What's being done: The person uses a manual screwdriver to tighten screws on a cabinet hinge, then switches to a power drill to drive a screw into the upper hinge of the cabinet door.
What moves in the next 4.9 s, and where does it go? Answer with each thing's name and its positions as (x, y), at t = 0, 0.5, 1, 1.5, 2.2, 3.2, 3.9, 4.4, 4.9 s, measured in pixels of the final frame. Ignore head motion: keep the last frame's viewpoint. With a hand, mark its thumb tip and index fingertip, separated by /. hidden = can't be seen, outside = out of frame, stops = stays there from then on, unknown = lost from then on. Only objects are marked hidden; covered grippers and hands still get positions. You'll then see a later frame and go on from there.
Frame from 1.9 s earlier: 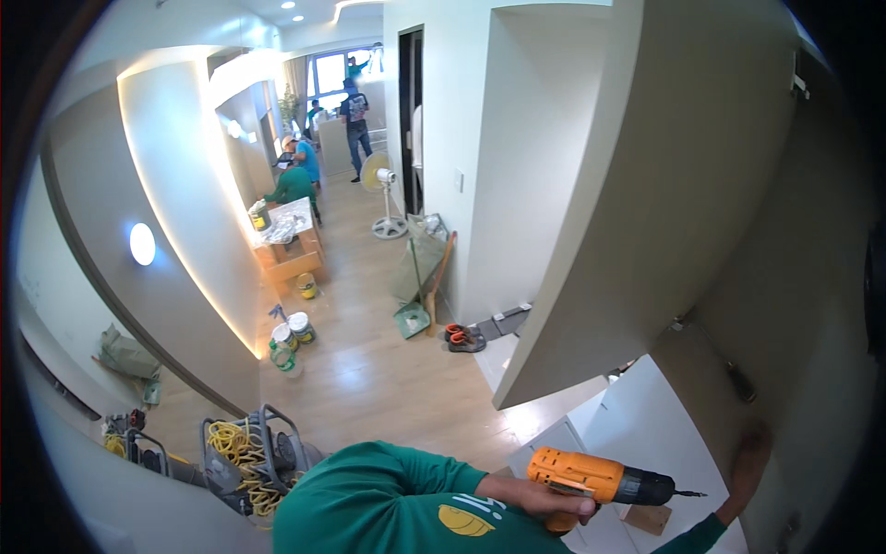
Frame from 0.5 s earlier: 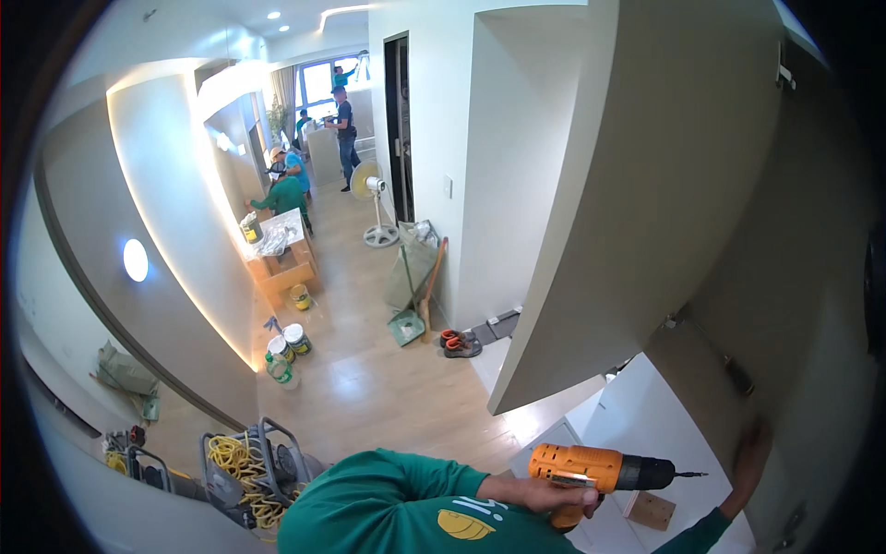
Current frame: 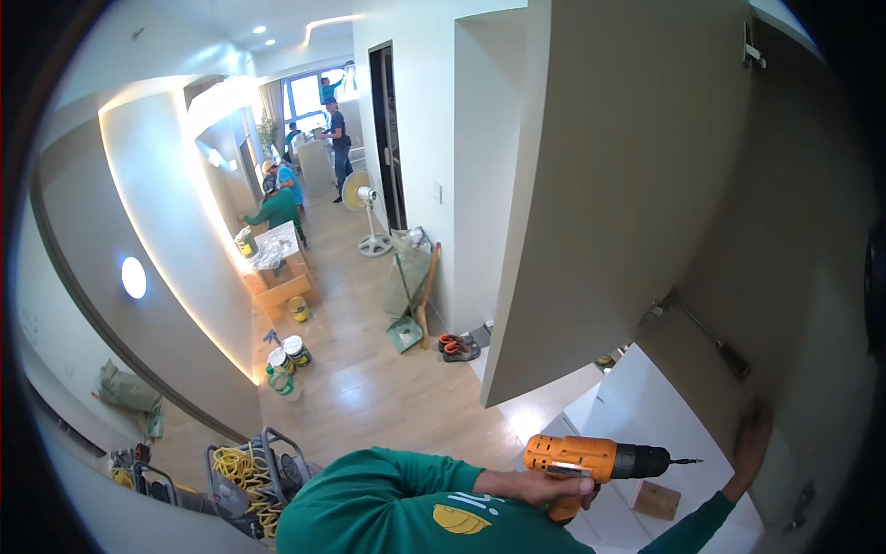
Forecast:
orange and black cordless drill: (587, 458) (588, 465) (590, 474) (584, 500) (711, 509) (738, 497) (751, 503) (734, 478) (737, 468)
left hand: (587, 485)/(595, 491) (588, 491)/(599, 492) (589, 498)/(595, 504) (568, 507)/(592, 526) (717, 516)/(709, 539) (736, 531)/(730, 538) (750, 535)/(744, 541) (730, 512)/(723, 517) (733, 502)/(725, 506)
right hand: (752, 416)/(758, 401) (749, 411)/(755, 397) (750, 414)/(757, 400) (717, 528)/(715, 511) (747, 536)/(733, 525) outside (770, 545)/(772, 540) (775, 535)/(777, 533) (779, 519)/(777, 522)

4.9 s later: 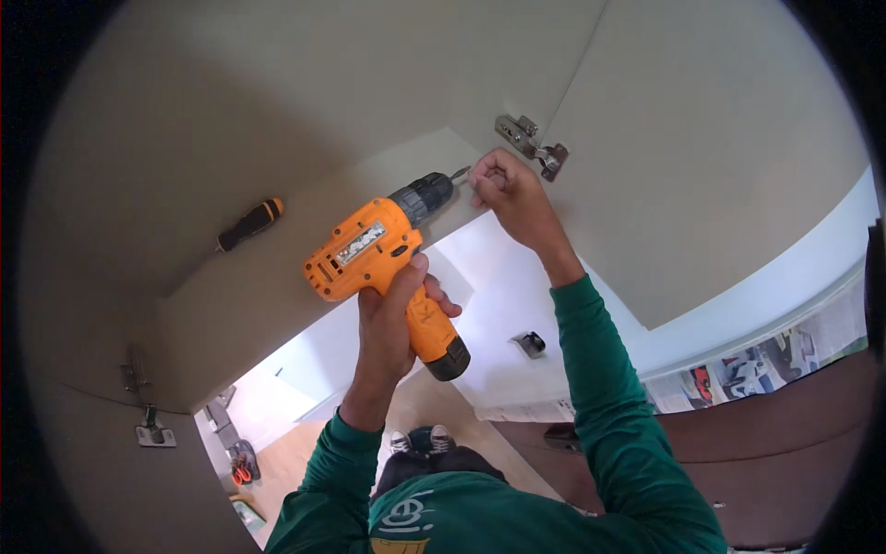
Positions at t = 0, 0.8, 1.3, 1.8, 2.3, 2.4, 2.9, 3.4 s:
orange and black cordless drill: (379, 249) (373, 236) (373, 236) (372, 237) (370, 238) (370, 237) (369, 237) (377, 231)
left hand: (420, 261)/(422, 264) (405, 249)/(409, 252) (403, 250)/(408, 253) (404, 248)/(408, 252) (401, 249)/(403, 255) (400, 249)/(403, 255) (400, 248)/(408, 256) (408, 243)/(411, 247)

